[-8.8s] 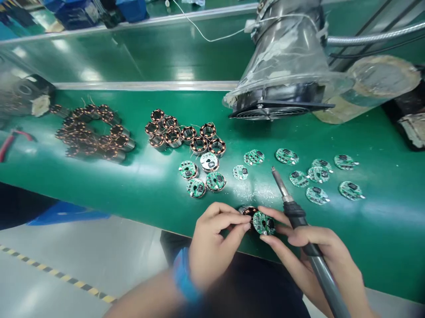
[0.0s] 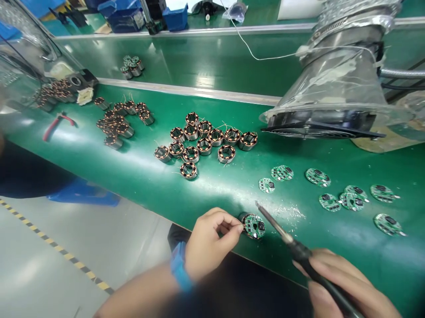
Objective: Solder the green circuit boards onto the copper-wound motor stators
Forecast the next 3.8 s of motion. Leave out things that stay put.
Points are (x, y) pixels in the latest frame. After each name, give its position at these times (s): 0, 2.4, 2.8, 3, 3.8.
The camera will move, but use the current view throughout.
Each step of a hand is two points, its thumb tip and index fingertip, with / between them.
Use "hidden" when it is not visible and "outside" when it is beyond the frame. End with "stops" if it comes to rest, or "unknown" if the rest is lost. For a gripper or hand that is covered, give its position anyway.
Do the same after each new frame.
soldering iron: (312, 265) hidden (290, 241) (290, 241) (287, 244)
copper-wound stator: (247, 224) (251, 227) (255, 228) (257, 230) (260, 234)
left hand: (239, 227)/(242, 232) (242, 222)/(248, 225) (246, 214)/(251, 209) (254, 215)/(259, 211) (254, 232)/(259, 237)

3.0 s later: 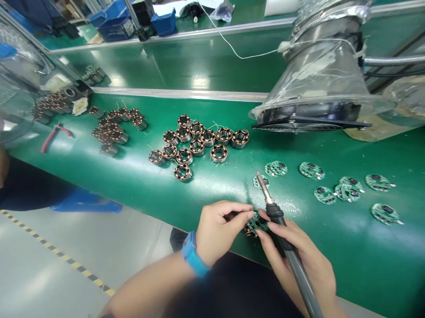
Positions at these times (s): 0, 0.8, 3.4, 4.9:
soldering iron: (284, 237) (281, 240) hidden (279, 197)
round green circuit board: (256, 221) (256, 226) (260, 224) (228, 182)
copper-wound stator: (252, 228) (254, 232) (255, 230) (229, 187)
left hand: (249, 213)/(253, 208) (248, 230)/(254, 234) (247, 227)/(252, 228) (184, 184)/(184, 177)

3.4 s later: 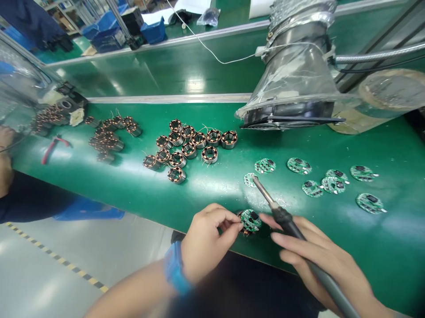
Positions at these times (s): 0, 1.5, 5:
round green circuit board: (250, 220) (220, 181) (220, 181)
copper-wound stator: (246, 225) (220, 186) (220, 186)
round green circuit board: (250, 179) (250, 180) (232, 216)
copper-wound stator: (176, 175) (176, 174) (225, 215)
left hand: (238, 223)/(243, 224) (178, 186)/(178, 179) (220, 220)/(222, 224)

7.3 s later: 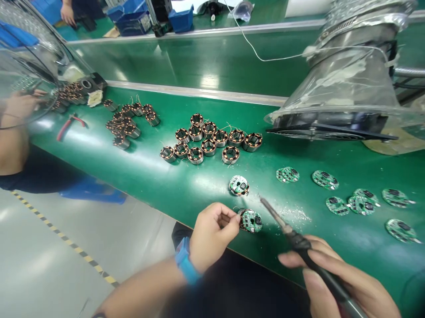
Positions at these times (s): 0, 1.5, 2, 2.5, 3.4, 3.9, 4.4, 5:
soldering iron: (312, 258) hidden hidden (314, 251) (288, 242) (378, 247) (357, 200) (364, 199)
round green circuit board: (251, 220) (262, 220) (262, 220) (262, 222) (259, 221) (252, 210) (232, 166) hidden
copper-wound stator: (246, 222) (258, 223) (258, 223) (257, 223) (256, 223) (251, 215) (232, 170) hidden
round green circuit board: (325, 179) (325, 179) (325, 179) (325, 179) (325, 179) (325, 179) (326, 180) (317, 191)
left hand: (242, 217)/(239, 224) (248, 222)/(251, 226) (248, 222)/(250, 227) (248, 222)/(251, 227) (244, 231)/(247, 205) (260, 226)/(259, 186) (241, 168)/(241, 157) (265, 67)/(253, 61)

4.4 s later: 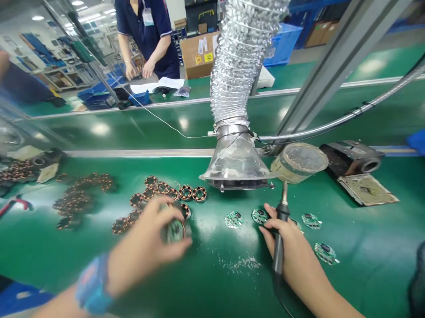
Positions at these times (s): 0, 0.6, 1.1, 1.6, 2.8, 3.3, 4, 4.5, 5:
soldering iron: (280, 234) (284, 231) (258, 246) (224, 266) hidden hidden (230, 290) (228, 289) (228, 293)
round green circuit board: (261, 216) (258, 228) (235, 247) (203, 272) (200, 270) (201, 267) (199, 271) (207, 282) (207, 285)
copper-wound stator: (185, 211) (185, 211) (190, 236) (206, 271) (205, 272) (205, 271) (203, 274) (209, 279) (209, 286)
left hand: (184, 231)/(182, 218) (196, 134)/(187, 129) (188, 248)/(190, 242) (192, 280)/(200, 276) (194, 272)/(196, 273) (194, 271)/(197, 272) (190, 274)/(194, 267) (199, 283)/(203, 283) (196, 288)/(207, 272)
right hand: (262, 230)/(264, 228) (258, 241)/(266, 229) unknown

